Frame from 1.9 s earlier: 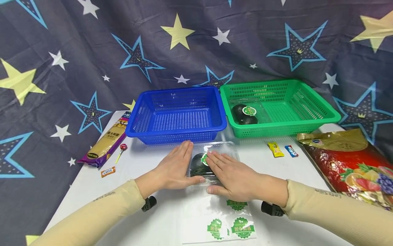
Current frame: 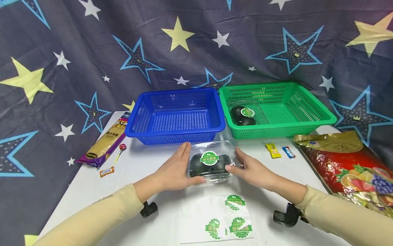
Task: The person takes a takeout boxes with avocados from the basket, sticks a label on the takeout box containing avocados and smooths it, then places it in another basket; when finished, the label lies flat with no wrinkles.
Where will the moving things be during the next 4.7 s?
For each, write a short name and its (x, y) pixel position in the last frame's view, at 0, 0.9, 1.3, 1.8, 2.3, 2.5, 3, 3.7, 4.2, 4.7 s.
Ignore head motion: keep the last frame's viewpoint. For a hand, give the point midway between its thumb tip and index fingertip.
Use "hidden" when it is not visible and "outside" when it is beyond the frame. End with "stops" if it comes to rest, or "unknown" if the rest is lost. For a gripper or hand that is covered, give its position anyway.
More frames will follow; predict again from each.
clear plastic takeout box of avocados with green label: (212, 163) (211, 166) (214, 165) (216, 166) (221, 166) (223, 166) (225, 165) (246, 167) (271, 163) (314, 100)
left hand: (202, 160) (199, 166) (202, 167) (207, 166) (212, 166) (217, 166) (216, 166) (238, 131) stops
right hand: (238, 155) (240, 153) (240, 156) (242, 154) (241, 155) (243, 156) (248, 156) (269, 156) (296, 148) (343, 84)

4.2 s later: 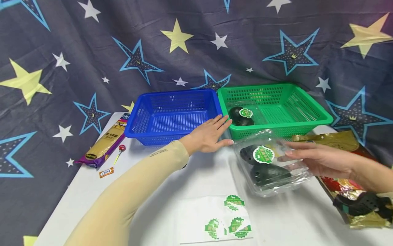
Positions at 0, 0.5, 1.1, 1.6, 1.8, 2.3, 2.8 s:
clear plastic takeout box of avocados with green label: (269, 163) (311, 100) (288, 107) (285, 109) (285, 109) (285, 111) hidden
right hand: (293, 147) (338, 85) (304, 95) (300, 95) (298, 99) (303, 107) unknown

